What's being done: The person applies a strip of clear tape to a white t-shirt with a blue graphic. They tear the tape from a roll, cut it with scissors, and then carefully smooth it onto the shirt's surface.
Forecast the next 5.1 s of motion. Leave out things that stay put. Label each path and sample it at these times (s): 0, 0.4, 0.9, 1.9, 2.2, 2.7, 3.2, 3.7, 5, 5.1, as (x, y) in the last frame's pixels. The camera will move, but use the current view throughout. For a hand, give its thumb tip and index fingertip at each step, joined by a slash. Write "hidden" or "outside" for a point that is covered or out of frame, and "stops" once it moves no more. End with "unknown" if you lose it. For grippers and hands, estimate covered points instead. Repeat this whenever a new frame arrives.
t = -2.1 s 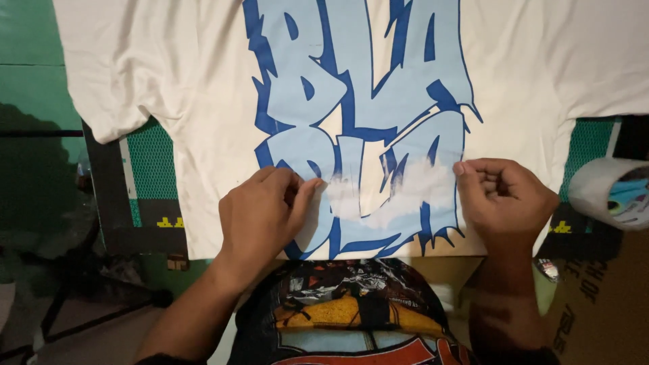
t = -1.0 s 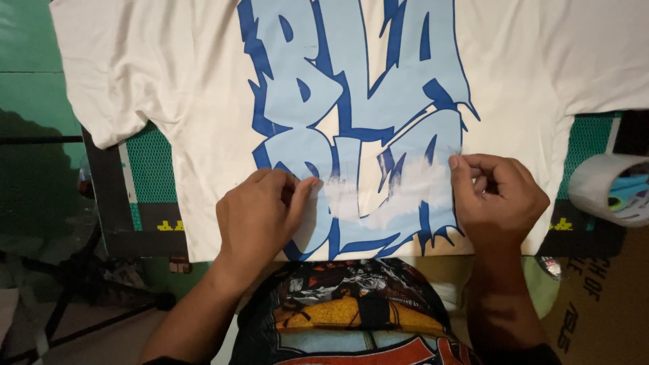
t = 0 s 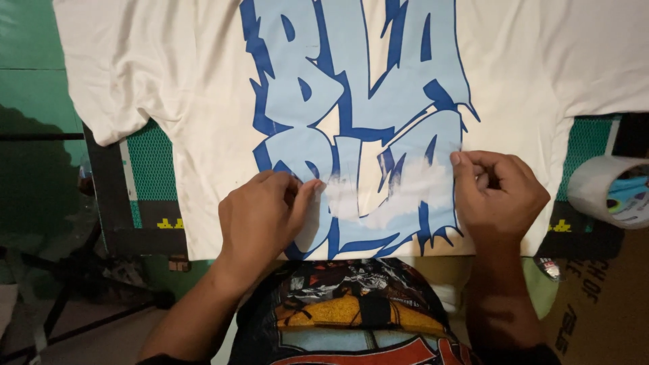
left hand: (317, 182)/(293, 201) (316, 186)/(292, 205) (317, 186)/(295, 205) (320, 185)/(295, 201) (320, 185)/(291, 201) (356, 218)/(355, 179) (361, 245)/(340, 174) (388, 237)/(390, 172) (427, 208)/(456, 157) (424, 210)/(455, 157)
right hand: (460, 154)/(464, 156) (457, 149)/(466, 152) (458, 148)/(463, 152) (458, 148)/(463, 152) (457, 148)/(465, 152) (458, 148)/(462, 154) (460, 151)/(466, 153) (463, 150)/(469, 153) (466, 150)/(473, 153) (465, 150)/(477, 152)

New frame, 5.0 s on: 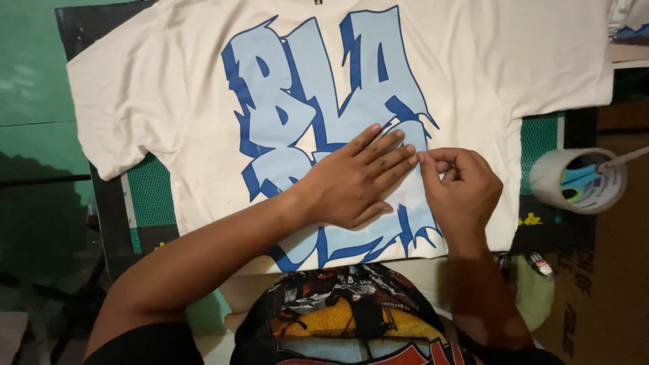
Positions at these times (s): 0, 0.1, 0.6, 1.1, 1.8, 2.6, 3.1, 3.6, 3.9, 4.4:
left hand: (396, 206)/(418, 159) (393, 208)/(416, 159) (385, 220)/(403, 159) (360, 264)/(359, 185) (329, 262)/(323, 198) (325, 263)/(322, 202) (339, 252)/(330, 189) (290, 208)/(284, 202) (294, 210)/(290, 190) (295, 212)/(284, 188)
right hand: (427, 153)/(434, 154) (427, 153)/(438, 153) (438, 156)/(445, 149) (414, 180)/(412, 147) (355, 179)/(355, 178) (352, 175)/(352, 168) (374, 174)/(373, 176) (363, 175)/(360, 175) (306, 198)/(308, 197) (305, 184)/(315, 189)

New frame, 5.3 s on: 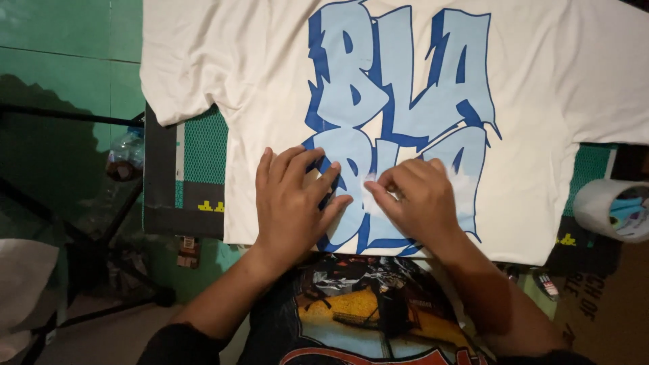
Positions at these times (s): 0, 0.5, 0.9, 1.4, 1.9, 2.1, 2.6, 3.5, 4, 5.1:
left hand: (348, 192)/(337, 167) (351, 188)/(346, 168) (348, 189)/(345, 170) (349, 191)/(345, 170) (348, 190)/(344, 170) (347, 190)/(345, 170) (348, 190)/(345, 169) (346, 190)/(344, 170) (345, 190)/(345, 169) (392, 211)/(403, 193)
right hand: (368, 181)/(380, 186) (370, 169)/(381, 180) (377, 176)/(389, 186) (385, 178)/(396, 192) (365, 175)/(376, 190) (395, 165)/(403, 180) (393, 162)/(401, 176) (388, 173)/(397, 186) (401, 174)/(410, 187) (420, 158)/(434, 164)

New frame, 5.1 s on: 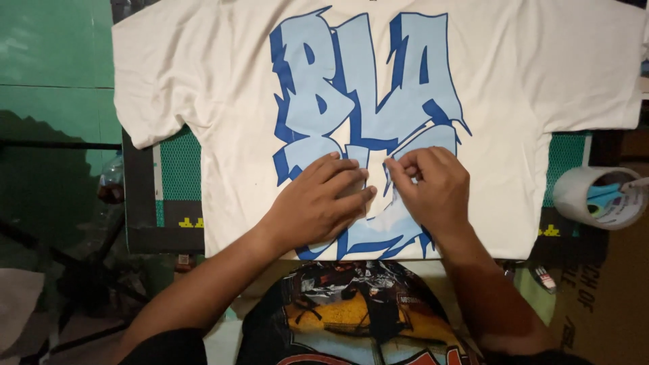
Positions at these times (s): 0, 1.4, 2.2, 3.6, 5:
left hand: (364, 215)/(374, 196) (395, 193)/(407, 145) (396, 193)/(410, 145) (392, 206)/(413, 188) (398, 218)/(409, 171)
right hand: (389, 160)/(403, 165) (426, 164)/(436, 180) (435, 159)/(443, 172) (437, 166)/(448, 171) (440, 170)/(457, 178)

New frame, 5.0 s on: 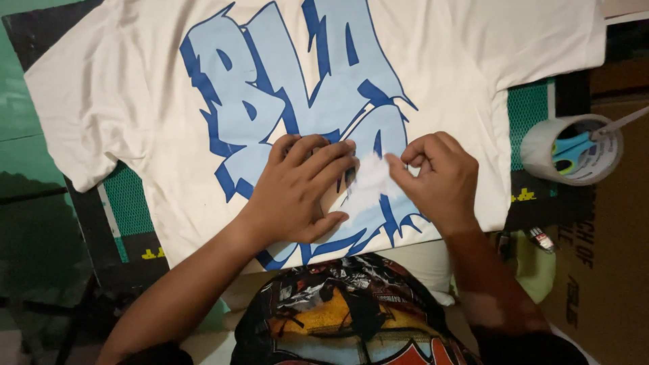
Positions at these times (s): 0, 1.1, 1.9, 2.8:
left hand: (347, 217)/(353, 164) (334, 205)/(331, 205) (306, 201)/(315, 166) (306, 204)/(313, 162)
right hand: (390, 154)/(407, 160) (388, 152)/(400, 161) (328, 213)/(325, 215) (329, 223)/(335, 217)

